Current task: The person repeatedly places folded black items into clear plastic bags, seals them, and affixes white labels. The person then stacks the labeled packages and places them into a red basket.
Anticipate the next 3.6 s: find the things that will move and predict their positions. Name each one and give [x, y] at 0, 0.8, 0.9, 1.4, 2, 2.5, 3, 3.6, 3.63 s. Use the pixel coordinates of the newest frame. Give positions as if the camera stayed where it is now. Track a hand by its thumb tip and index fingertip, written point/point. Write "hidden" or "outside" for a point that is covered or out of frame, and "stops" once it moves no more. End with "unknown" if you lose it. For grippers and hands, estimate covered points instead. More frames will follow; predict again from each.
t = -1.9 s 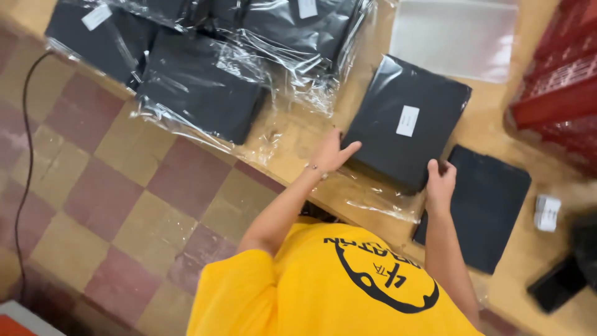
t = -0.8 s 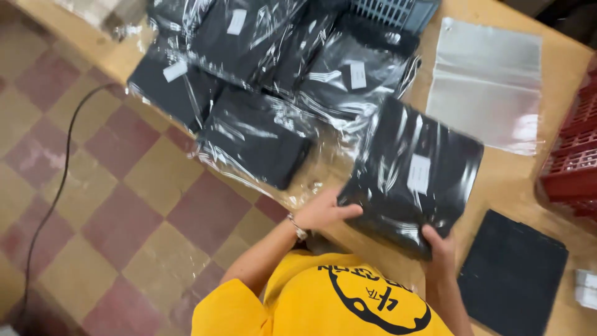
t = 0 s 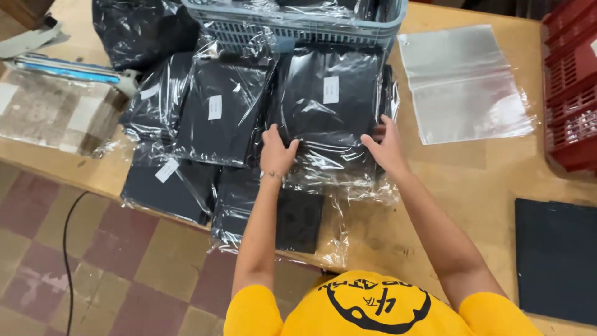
labeled clear package of black items: [330, 101] [321, 113] [322, 119] [319, 165] [355, 220] [364, 209] stops
folded black plastic bundle: [560, 261] [560, 261] [560, 261] [560, 261] [560, 261] [560, 261] [555, 252] [542, 250] [542, 250]
left hand: [297, 144]/[274, 125] [294, 164]/[291, 168] [295, 175]/[292, 184] [302, 226]/[287, 232] [399, 269]/[385, 290] [428, 282]/[428, 296] [512, 234]/[497, 213] [484, 199]/[475, 201] [482, 200]/[474, 202]
right hand: [363, 137]/[382, 117] [363, 152]/[369, 155] [364, 149]/[368, 156] [354, 194]/[360, 182] [391, 213]/[390, 197] [502, 246]/[518, 230] [560, 270]/outside outside outside

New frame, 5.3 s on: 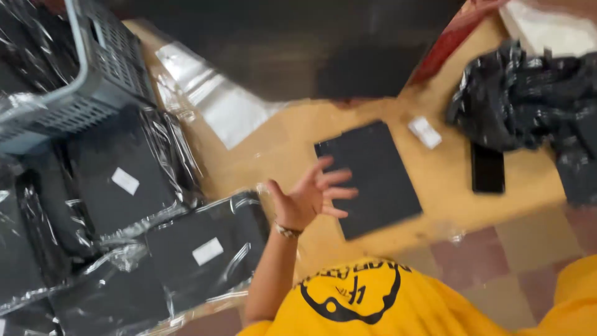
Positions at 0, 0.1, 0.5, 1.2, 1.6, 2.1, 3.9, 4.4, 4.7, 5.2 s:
folded black plastic bundle: hidden [314, 163] [373, 170] [369, 169] [367, 174] [361, 165] [366, 175] [366, 175] [366, 175] hidden
folded black plastic bundle: hidden hidden hidden hidden hidden hidden outside outside outside [383, 171]
left hand: [266, 183]/[332, 159] [257, 187]/[313, 181] [333, 162]/[333, 158] [347, 206]/[342, 205] [341, 225]/[334, 235] [339, 213]/[329, 220] unknown

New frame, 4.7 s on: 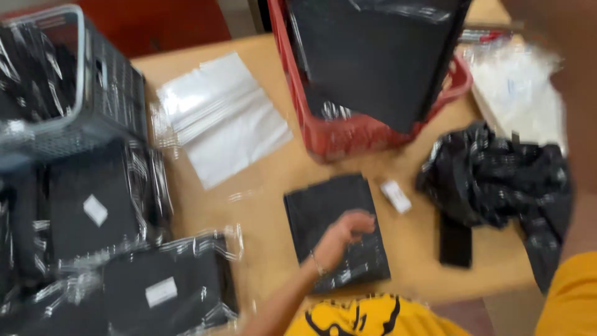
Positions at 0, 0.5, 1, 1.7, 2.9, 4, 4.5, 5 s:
folded black plastic bundle: [331, 70] [330, 226] [335, 212] [333, 213] [333, 219] [329, 218] [331, 220] [325, 257]
left hand: [354, 236]/[365, 223] [284, 203]/[292, 191] [303, 191]/[295, 184] [309, 270]/[302, 275] [308, 284]/[306, 283] [304, 277]/[301, 275] [308, 269]/[297, 263] [261, 211]/[266, 212]

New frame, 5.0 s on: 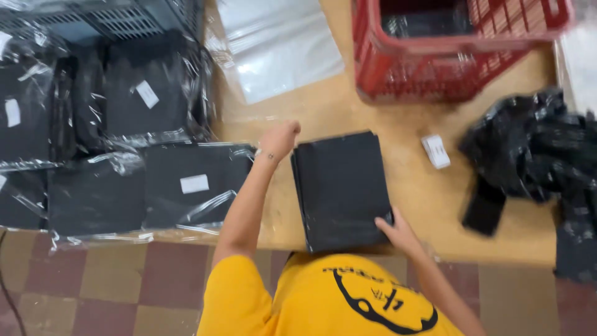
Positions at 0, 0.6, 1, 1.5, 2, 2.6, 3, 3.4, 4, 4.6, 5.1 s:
folded black plastic bundle: [342, 191] [354, 197] [345, 187] stops
clear plastic bag: hidden [277, 28] [273, 23] [293, 34] [312, 60] [304, 94] [304, 104] [321, 145] [344, 161] [346, 166] [345, 166]
left hand: [293, 134]/[297, 136] [278, 76]/[280, 78] [281, 53]/[282, 55] [265, 65]/[266, 61] [266, 44]/[249, 24] [254, 38]/[242, 21] [309, 131]/[305, 123] [333, 171]/[331, 139] [342, 196]/[336, 185] [342, 196]/[338, 195] [334, 196]/[331, 195]
right hand: [369, 213]/[387, 199] [384, 221]/[394, 213] [334, 137]/[340, 125] [305, 53]/[304, 56] [311, 87]/[309, 90] [310, 111]/[311, 108] [318, 120]/[316, 125] [340, 152]/[337, 157] [358, 204]/[361, 199] [349, 197]/[363, 194] [351, 186]/[358, 193]

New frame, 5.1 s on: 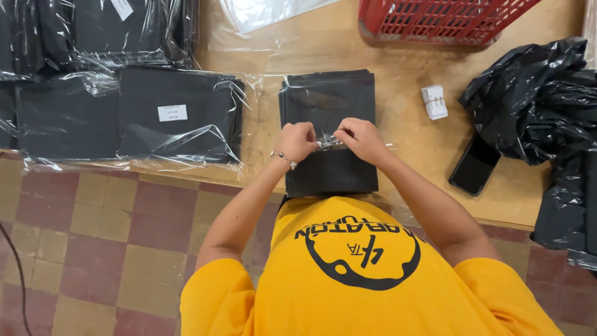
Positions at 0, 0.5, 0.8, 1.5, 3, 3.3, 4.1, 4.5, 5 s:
clear plastic bag: [331, 110] [337, 110] [332, 107] [320, 18] [328, 61] [328, 55] [329, 54] [327, 58] [320, 63]
left hand: [318, 143]/[315, 141] [306, 132]/[304, 133] [281, 136]/[274, 140] [238, 40]/[239, 45] [295, 105]/[296, 110] [286, 87]/[292, 95] [297, 102]/[288, 108] [282, 115]/[277, 106] [291, 118]/[296, 113]
right hand: [334, 130]/[341, 138] [351, 128]/[353, 125] [393, 119]/[393, 117] [395, 46]/[399, 51] [378, 93]/[380, 98] [393, 83]/[383, 99] [381, 89]/[390, 103] [376, 106]/[370, 91] [364, 110]/[356, 102]

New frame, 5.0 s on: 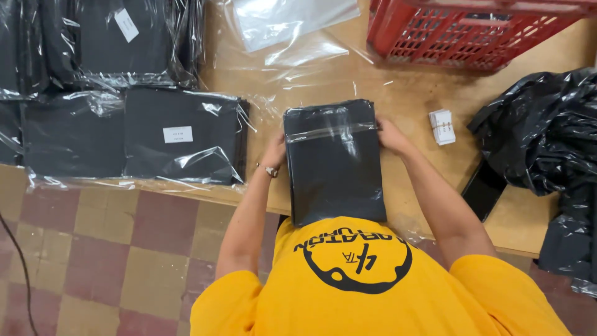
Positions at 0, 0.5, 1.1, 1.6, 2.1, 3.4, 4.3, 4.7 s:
folded black plastic bundle: [335, 162] [334, 165] [331, 164] [337, 155] [326, 56] [331, 118] stops
clear plastic bag: [325, 86] [322, 95] [322, 117] [337, 147] [333, 54] [333, 127] stops
banded bundle of white labels: [442, 127] [442, 127] [442, 127] [442, 127] [442, 127] [382, 171] [387, 149] [422, 136]
single white label: hidden hidden hidden hidden hidden hidden [338, 150] [344, 188]
left hand: [294, 139]/[299, 134] [287, 164]/[286, 167] [283, 187]/[282, 186] [261, 153]/[263, 166] [201, 69]/[194, 103] [375, 163]/[380, 153] [325, 148]/[322, 148] [336, 182]/[331, 182]
right hand: [367, 133]/[359, 125] [376, 146]/[371, 150] [381, 169]/[383, 167] [407, 130]/[418, 140] [462, 29]/[457, 37] [373, 168]/[383, 154] [384, 157]/[399, 143] [387, 164]/[403, 146]

